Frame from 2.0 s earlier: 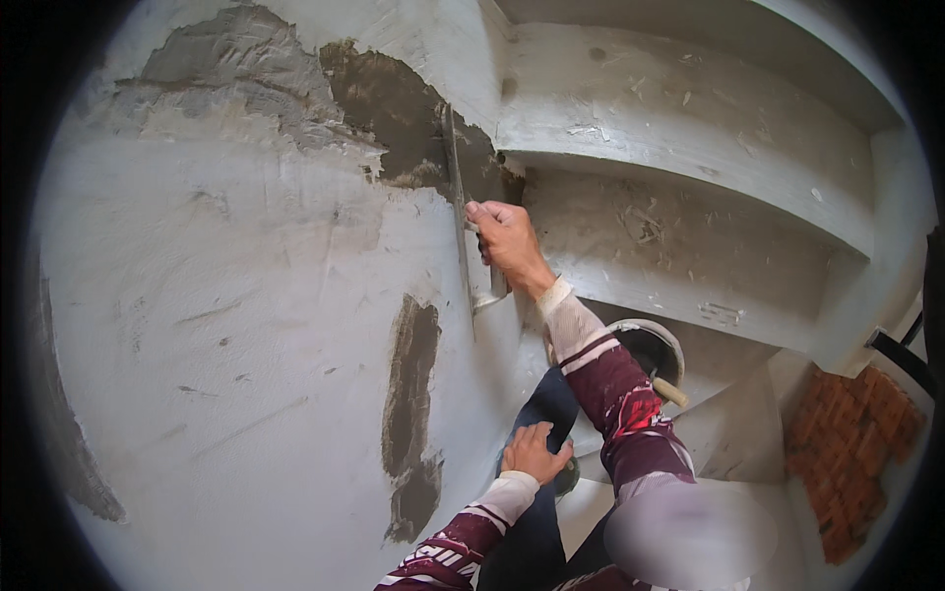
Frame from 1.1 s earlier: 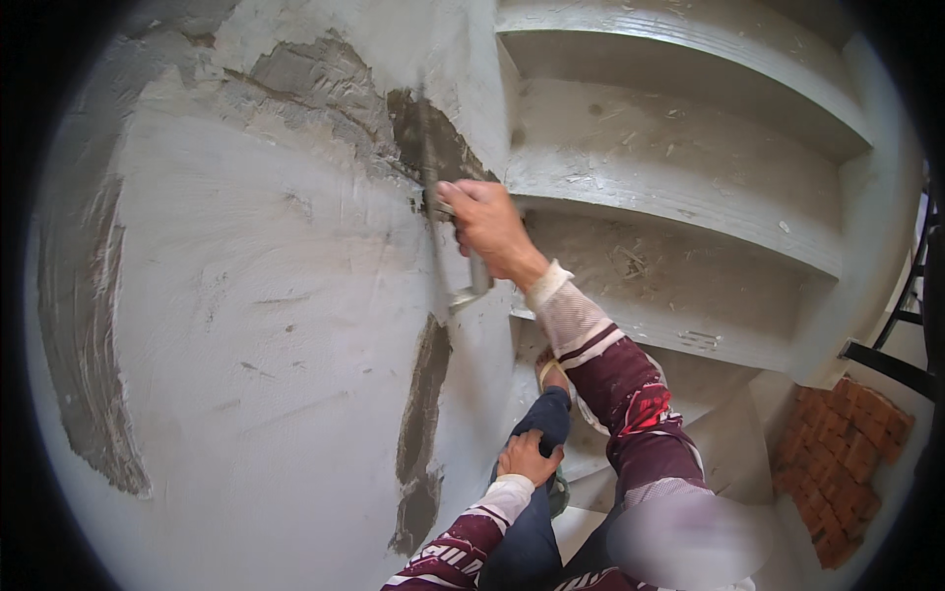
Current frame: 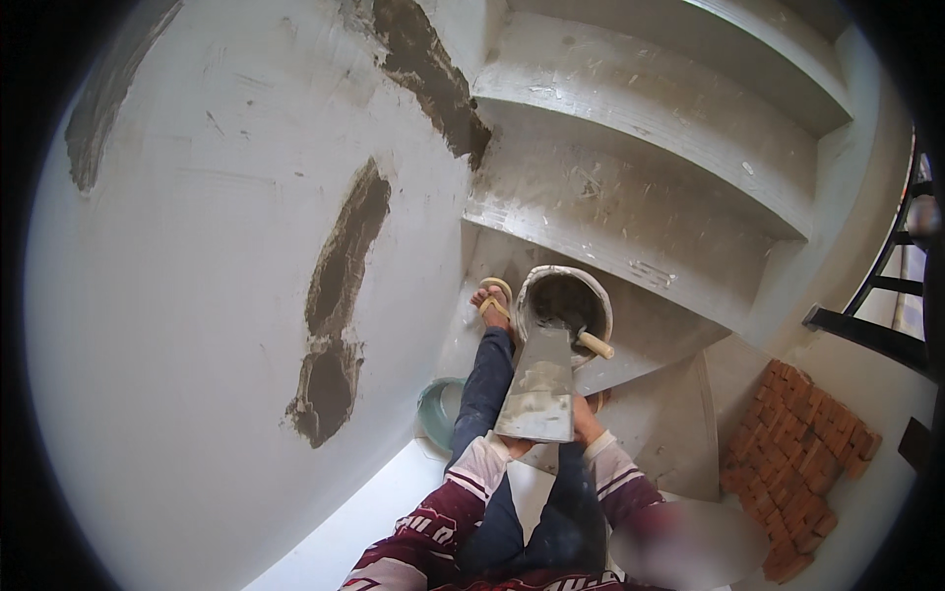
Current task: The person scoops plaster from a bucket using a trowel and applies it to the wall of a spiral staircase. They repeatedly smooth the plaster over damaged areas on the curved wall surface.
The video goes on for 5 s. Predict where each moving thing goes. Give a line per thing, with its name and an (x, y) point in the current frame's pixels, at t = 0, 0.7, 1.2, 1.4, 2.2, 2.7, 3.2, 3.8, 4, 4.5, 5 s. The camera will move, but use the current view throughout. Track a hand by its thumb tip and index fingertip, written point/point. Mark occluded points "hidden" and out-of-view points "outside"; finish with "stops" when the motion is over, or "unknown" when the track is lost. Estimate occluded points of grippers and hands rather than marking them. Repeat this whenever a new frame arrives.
rectangular steel finishing trowel: (540, 387) (533, 403) (540, 360) (534, 358) (525, 385) (531, 386) (528, 383) (524, 379) (520, 379) (535, 378) (513, 370)
pointed trowel with wooden handle: (579, 337) (580, 341) (594, 371) (606, 380) (605, 354) (601, 370) (606, 363) (575, 394) (571, 400) (596, 363) (591, 392)
left hand: (535, 414)/(547, 396) (515, 413)/(534, 407) (533, 360)/(556, 365) (519, 359)/(541, 363) (480, 378)/(501, 377) (485, 375)/(505, 374) (498, 367)/(516, 366) (511, 371)/(526, 370) (508, 370)/(524, 368) (516, 375)/(541, 381) (505, 365)/(531, 372)
right hand: (548, 391)/(537, 386) (586, 361)/(597, 365) (607, 418)/(614, 397) (627, 429)/(633, 409) (621, 393)/(633, 386) (619, 403)/(627, 389) (621, 407)/(629, 388) (600, 433)/(602, 411) (596, 434)/(600, 412) (627, 401)/(636, 383) (640, 417)/(642, 405)

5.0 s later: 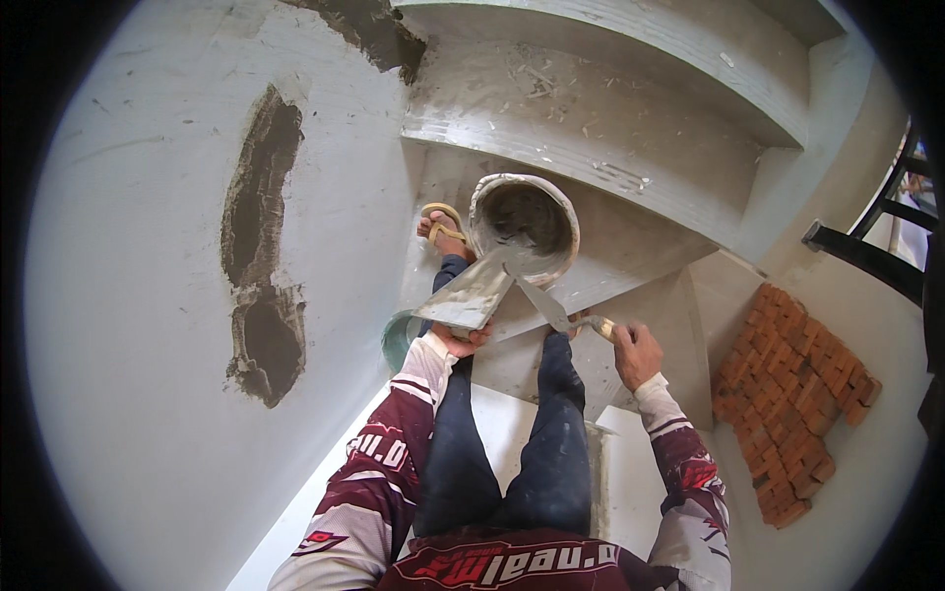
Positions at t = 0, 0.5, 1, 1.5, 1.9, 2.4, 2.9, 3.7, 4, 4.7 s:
rectangular steel finishing trowel: (467, 295) (471, 308) (473, 307) hidden hidden hidden (374, 322) (358, 309) (347, 289) (342, 287)
pointed trowel with wooden handle: (557, 315) (549, 292) (597, 283) (573, 299) (571, 279) (494, 141) (434, 92) (386, 74) (420, 84) (412, 87)
left hand: (457, 291)/(487, 295) (450, 310)/(484, 315) (406, 323)/(430, 312) unknown
right hand: (618, 342)/(618, 327) (554, 357)/(565, 339) (614, 338)/(624, 322) (589, 351)/(597, 337) (577, 331)/(587, 318) (500, 191)/(518, 175) (436, 132)/(454, 126) (390, 131)/(413, 105) (421, 124)/(444, 106) (410, 128)/(435, 109)

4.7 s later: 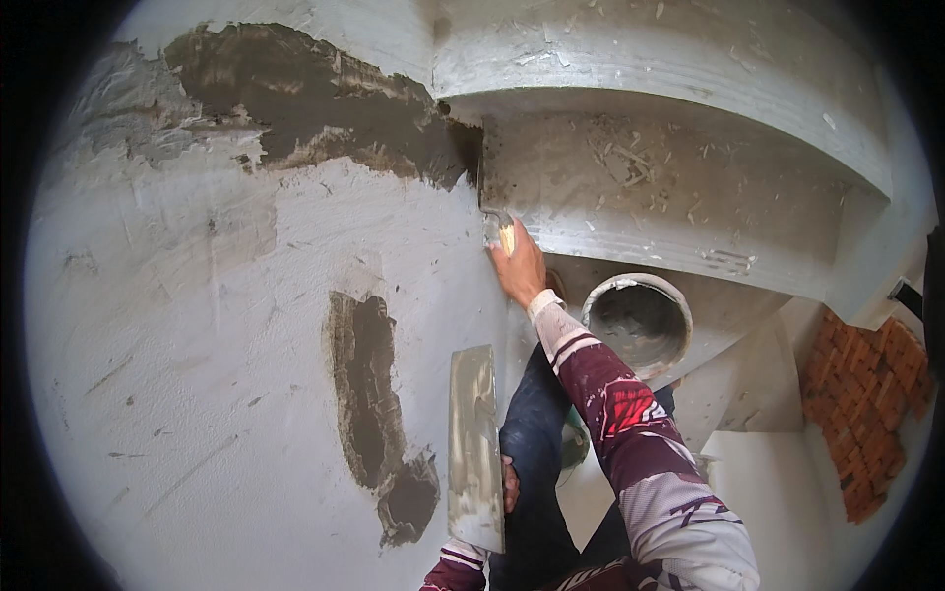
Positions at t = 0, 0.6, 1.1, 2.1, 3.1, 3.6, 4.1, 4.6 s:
pointed trowel with wooden handle: (481, 192) (480, 182) (414, 195) (403, 218) (589, 372) (590, 410) (593, 434) (540, 244)
right hand: (494, 245)/(515, 214) (488, 235)/(512, 205) (443, 263)/(472, 216) (434, 296)/(456, 241) (637, 407)/(635, 386) (627, 449)/(634, 440) (641, 460)/(635, 441) (554, 307)/(564, 276)

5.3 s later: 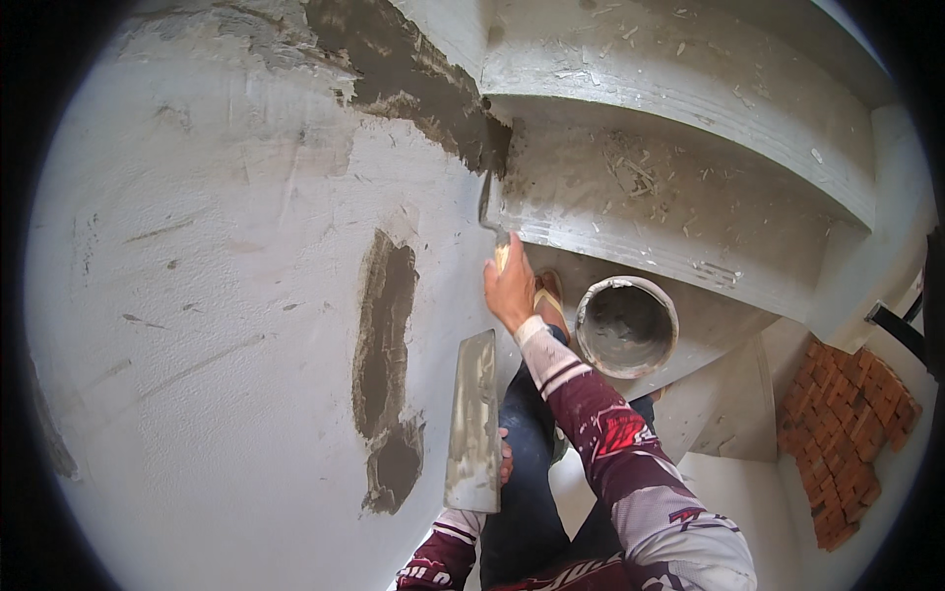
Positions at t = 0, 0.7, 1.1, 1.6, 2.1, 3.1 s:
pointed trowel with wooden handle: (489, 214) (481, 186) (498, 181) (462, 166) (499, 171) (482, 170)
right hand: (491, 262)/(516, 229) (480, 231)/(506, 202) (497, 227)/(520, 202) (467, 231)/(493, 189) (501, 215)/(522, 193) (483, 225)/(506, 191)

